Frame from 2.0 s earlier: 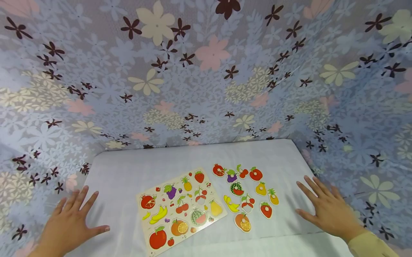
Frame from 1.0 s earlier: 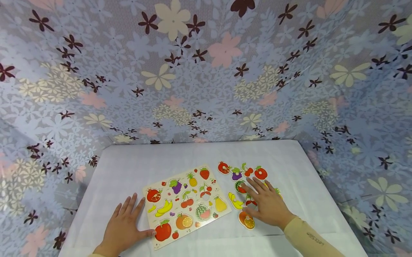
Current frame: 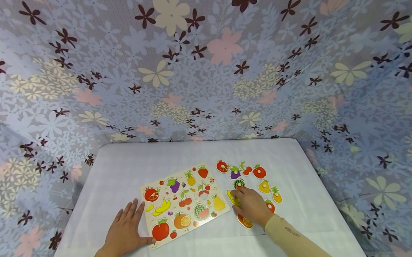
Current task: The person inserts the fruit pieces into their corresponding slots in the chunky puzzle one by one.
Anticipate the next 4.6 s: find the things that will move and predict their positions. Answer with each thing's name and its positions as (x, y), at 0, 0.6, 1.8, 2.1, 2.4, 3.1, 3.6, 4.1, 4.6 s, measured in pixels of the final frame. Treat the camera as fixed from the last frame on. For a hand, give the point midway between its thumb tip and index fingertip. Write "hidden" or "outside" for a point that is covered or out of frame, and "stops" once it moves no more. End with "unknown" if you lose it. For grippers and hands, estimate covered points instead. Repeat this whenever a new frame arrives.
yellow banana puzzle piece: (234, 198) (232, 197) (177, 199) (163, 204) (158, 209) stops
right hand: (236, 199) (237, 199) (186, 197) (171, 202) (166, 205) stops

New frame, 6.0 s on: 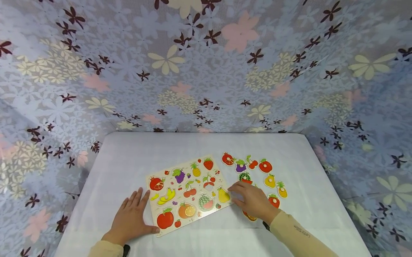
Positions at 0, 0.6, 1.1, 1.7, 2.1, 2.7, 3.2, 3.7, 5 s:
orange fruit puzzle piece: (250, 215) (250, 215) (249, 211) (238, 206) (220, 204) (188, 207) stops
right hand: (235, 196) (255, 210) (253, 211) (242, 206) (224, 202) (195, 205) (190, 208) (188, 208) (260, 195)

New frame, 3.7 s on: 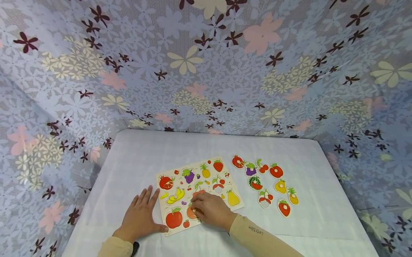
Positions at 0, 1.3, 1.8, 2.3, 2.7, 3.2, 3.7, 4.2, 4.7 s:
red lychee cluster puzzle piece: (265, 198) (265, 198) (266, 197) (262, 196) (239, 190) (219, 184) stops
right hand: (198, 209) (271, 200) (271, 198) (267, 196) (244, 188) (225, 183) stops

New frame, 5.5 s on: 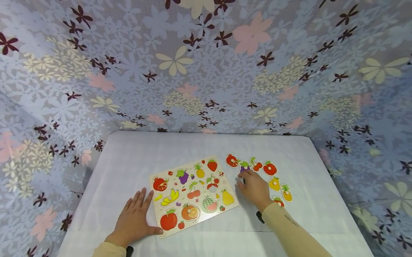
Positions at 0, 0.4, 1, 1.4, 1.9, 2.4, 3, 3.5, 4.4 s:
right hand: (242, 180) (254, 182) (253, 180) (253, 181) (253, 181) (253, 181) (253, 182) stops

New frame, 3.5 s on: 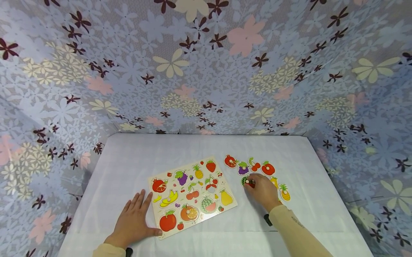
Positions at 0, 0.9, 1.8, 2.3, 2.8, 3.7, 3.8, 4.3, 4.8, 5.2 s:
watermelon puzzle piece: (248, 182) (247, 183) (233, 186) (216, 195) (209, 203) stops
right hand: (250, 183) (251, 184) (237, 188) (221, 198) (214, 204) stops

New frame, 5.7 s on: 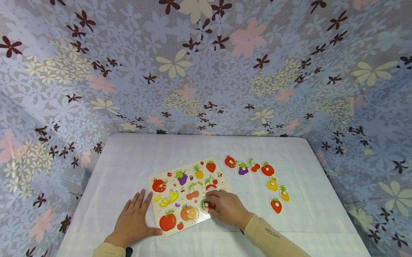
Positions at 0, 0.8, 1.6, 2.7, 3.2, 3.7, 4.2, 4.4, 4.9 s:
right hand: (212, 204) (229, 204) (264, 206) (278, 206) (279, 204) (278, 201) (276, 202) stops

